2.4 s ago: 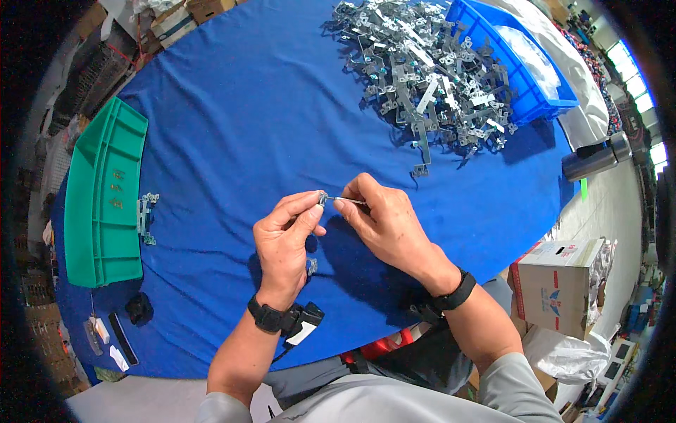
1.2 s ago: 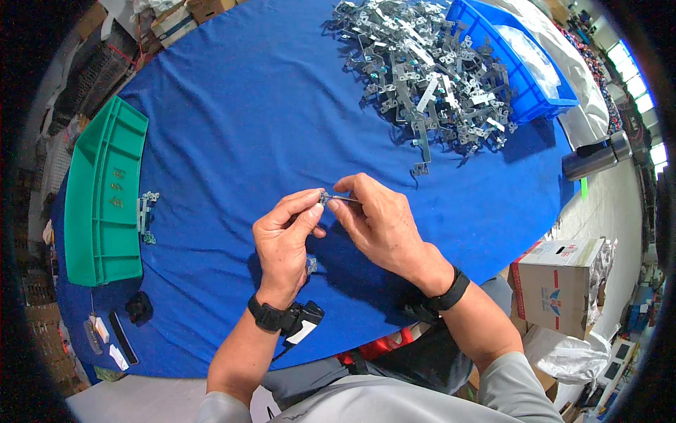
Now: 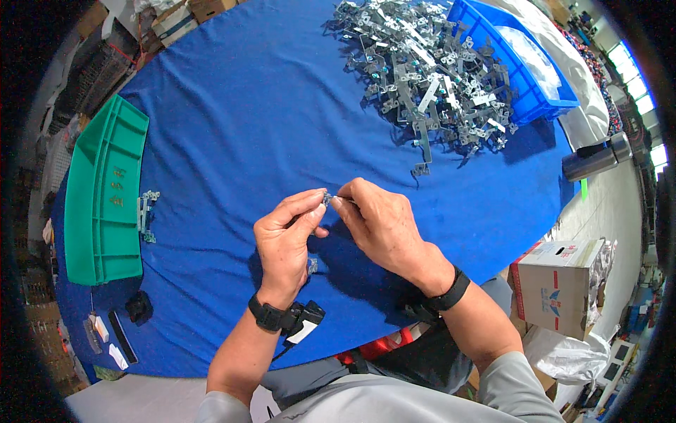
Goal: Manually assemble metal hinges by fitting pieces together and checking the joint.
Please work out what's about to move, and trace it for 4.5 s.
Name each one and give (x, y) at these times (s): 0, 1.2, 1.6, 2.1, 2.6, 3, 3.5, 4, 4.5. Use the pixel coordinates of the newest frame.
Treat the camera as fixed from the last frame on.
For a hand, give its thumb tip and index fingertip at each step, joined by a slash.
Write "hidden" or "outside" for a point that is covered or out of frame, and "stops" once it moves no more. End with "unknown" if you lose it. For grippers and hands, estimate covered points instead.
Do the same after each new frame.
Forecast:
silver metal hinge bracket: (314, 231) (315, 232) (314, 232) (314, 232) (315, 236) (314, 187) (301, 225) (311, 230) (312, 231)
thin metal pin tool: (345, 199) (348, 200) (349, 202) (347, 200) (341, 203) (352, 179) (348, 196) (346, 194) (351, 192)
left hand: (319, 208)/(320, 194) (320, 210)/(322, 194) (321, 209)/(323, 195) (320, 208)/(322, 195) (320, 207)/(305, 170) (269, 193)/(291, 165) (296, 196)/(298, 177) (311, 200)/(317, 181) (315, 203)/(319, 188)
right hand: (338, 205)/(348, 198) (337, 204)/(351, 201) (337, 205)/(351, 202) (337, 205)/(350, 202) (338, 210)/(340, 199) (352, 186)/(358, 186) (344, 202)/(349, 200) (347, 202)/(348, 199) (350, 197)/(355, 191)

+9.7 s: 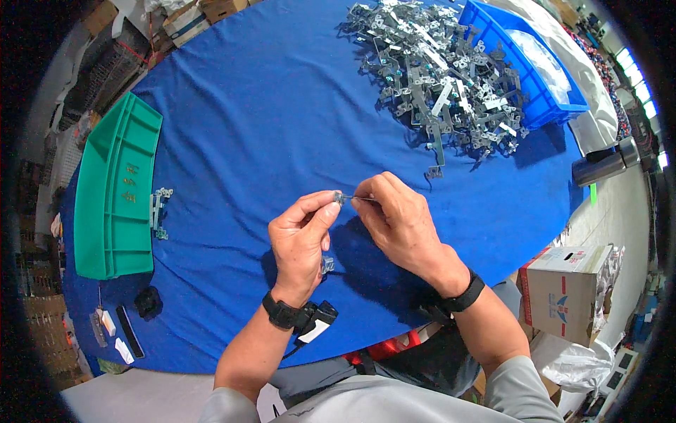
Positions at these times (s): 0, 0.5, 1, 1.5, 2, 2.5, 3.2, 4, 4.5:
right hand: (359, 204)/(365, 198) (359, 204)/(366, 200) (354, 204)/(364, 202) (353, 202)/(368, 204) (353, 204)/(370, 205) (354, 205)/(366, 203) (354, 204)/(367, 203) (355, 201)/(375, 207) (352, 202)/(368, 200)

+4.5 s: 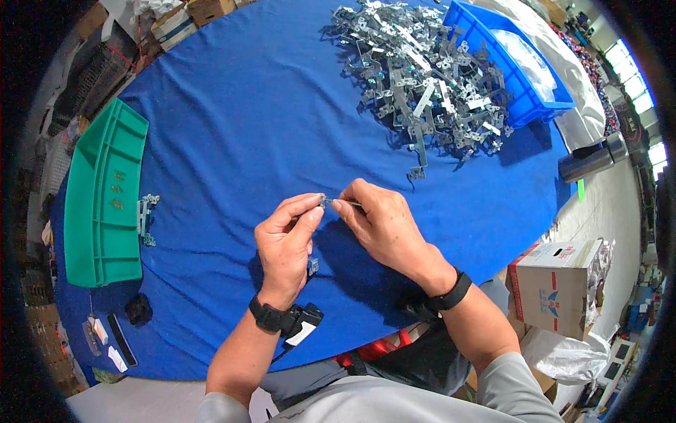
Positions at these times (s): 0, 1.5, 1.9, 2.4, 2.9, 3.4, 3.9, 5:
thin metal pin tool: (344, 202) (340, 200) (338, 202) (342, 204) (342, 200) (339, 201) (341, 205) (329, 196)

